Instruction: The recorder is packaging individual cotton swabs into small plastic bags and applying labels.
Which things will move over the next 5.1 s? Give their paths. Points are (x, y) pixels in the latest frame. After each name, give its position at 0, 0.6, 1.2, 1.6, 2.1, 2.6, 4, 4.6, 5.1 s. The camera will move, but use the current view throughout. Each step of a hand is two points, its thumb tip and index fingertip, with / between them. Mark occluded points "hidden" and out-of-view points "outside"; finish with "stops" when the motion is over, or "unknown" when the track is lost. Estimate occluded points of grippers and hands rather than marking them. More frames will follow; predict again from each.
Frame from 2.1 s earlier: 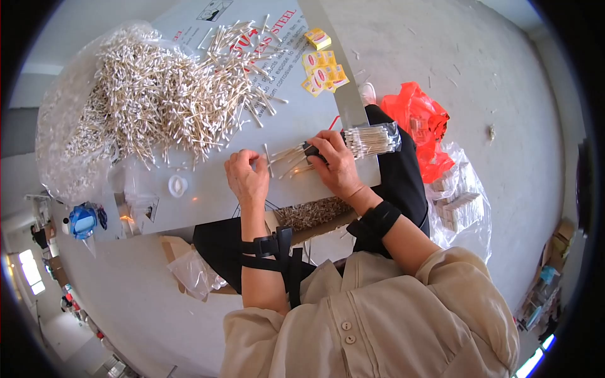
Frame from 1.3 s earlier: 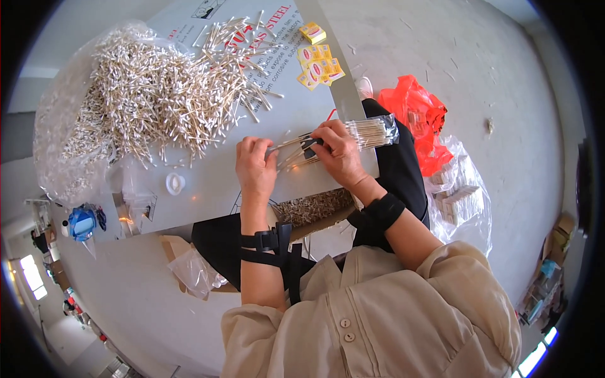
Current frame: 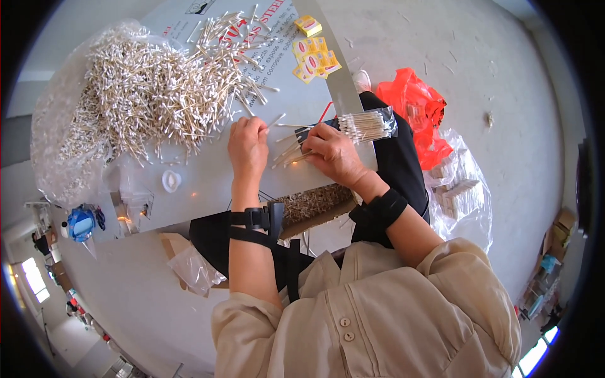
bunch of wooden cotton swabs: (294, 147) (296, 147) (296, 148) (302, 141) (296, 146) (295, 146) (295, 145) (300, 134) (292, 132)
left hand: (266, 131)/(262, 129) (282, 161)/(278, 160) (262, 142)/(258, 137) (289, 129)/(286, 129) (263, 91)/(266, 88) (271, 112)/(261, 114) (278, 114)/(274, 117) (307, 152)/(288, 119) (268, 127)/(253, 109)
right hand: (313, 157)/(311, 151) (319, 155)/(313, 143) (321, 154)/(318, 149) (315, 158)/(317, 156) (313, 159)/(317, 158) (316, 159)/(320, 157) (315, 159)/(318, 157) (323, 139)/(321, 126) (310, 121)/(306, 104)

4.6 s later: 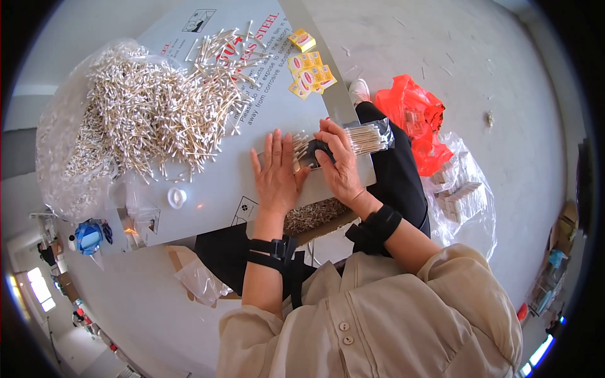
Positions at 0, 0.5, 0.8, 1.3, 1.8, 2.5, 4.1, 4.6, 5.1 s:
left hand: (305, 167)/(285, 135) (266, 145)/(251, 128) (256, 138)/(248, 119) (277, 147)/(277, 140) (270, 136)/(270, 130) (297, 185)/(296, 183) (295, 146)/(291, 145) (281, 132)/(272, 116) (275, 142)/(268, 125)
right hand: (321, 154)/(317, 141) (307, 138)/(302, 121) (307, 127)/(300, 113) (310, 126)/(301, 116) (313, 126)/(303, 118) (317, 135)/(309, 126) (315, 123)/(303, 113) (315, 124)/(304, 113) (319, 125)/(310, 115)

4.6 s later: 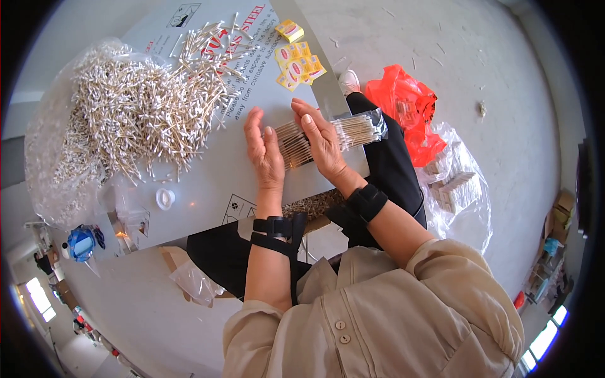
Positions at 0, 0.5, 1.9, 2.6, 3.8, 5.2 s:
left hand: (270, 126)/(260, 110) (264, 137)/(256, 119) (317, 174)/(293, 138) unknown
right hand: (305, 116)/(293, 105) (310, 117)/(299, 107) (320, 156)/(321, 156) (321, 156)/(319, 154) (317, 153)/(315, 140) (306, 130)/(301, 120)

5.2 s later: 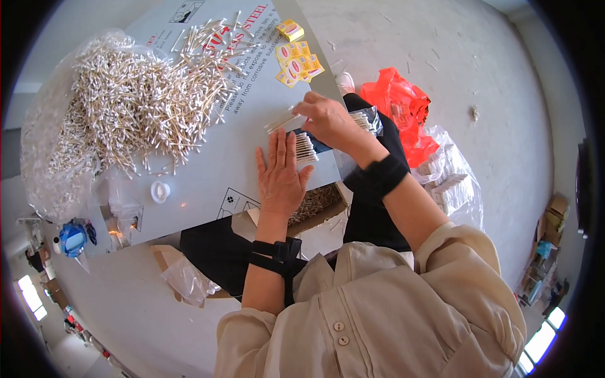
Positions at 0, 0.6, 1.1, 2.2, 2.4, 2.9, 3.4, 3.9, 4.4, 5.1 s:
small clear plastic bag of cotton swabs: (363, 122) (363, 122) (355, 130) (385, 121) (384, 123) (389, 121) (388, 124) (395, 120) stops
right hand: (304, 126)/(299, 116) (315, 160)/(303, 138) (342, 136)/(335, 109) (355, 115)/(355, 105) (356, 119)/(355, 109) (331, 125)/(340, 117) (353, 121)/(356, 111) (351, 119)/(352, 110) stops

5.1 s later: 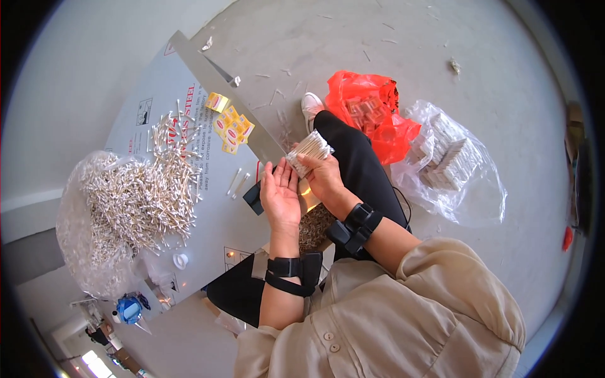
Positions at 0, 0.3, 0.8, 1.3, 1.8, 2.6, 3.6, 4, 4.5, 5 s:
small clear plastic bag of cotton swabs: (308, 153) (309, 152) (311, 149) (323, 149) (298, 197) (296, 198) (294, 194) (295, 199) (296, 198) (291, 198)
left hand: (262, 171)/(271, 161) (265, 175)/(270, 167) (265, 171)/(276, 158) (299, 175)/(292, 155) (288, 210)/(288, 208) (287, 196)/(282, 195) (282, 189)/(273, 194) (289, 193)/(281, 191) (285, 189)/(281, 189) (276, 188)/(270, 191)
right hand: (300, 154)/(300, 142) (304, 146)/(304, 136) (304, 142)/(304, 132) (323, 135)/(318, 131) (291, 179)/(288, 184) (301, 193)/(299, 188) (288, 187)/(294, 180) (290, 193)/(293, 187) (290, 190)/(300, 184) (284, 193)/(291, 187)

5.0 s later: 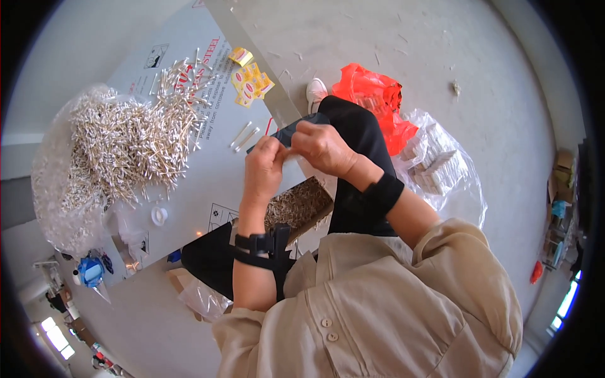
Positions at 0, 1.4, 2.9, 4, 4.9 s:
small clear plastic bag of cotton swabs: (299, 161) (279, 156) (277, 162) (277, 161) (286, 162)
left hand: (285, 149)/(279, 151) (295, 192)/(290, 160) (255, 177)/(256, 169) (265, 168)/(262, 173) (239, 134)/(238, 136)
right hand: (293, 154)/(303, 149) (300, 183)/(301, 177) (290, 184)/(293, 181) (286, 173)/(271, 148) (288, 160)/(286, 147)

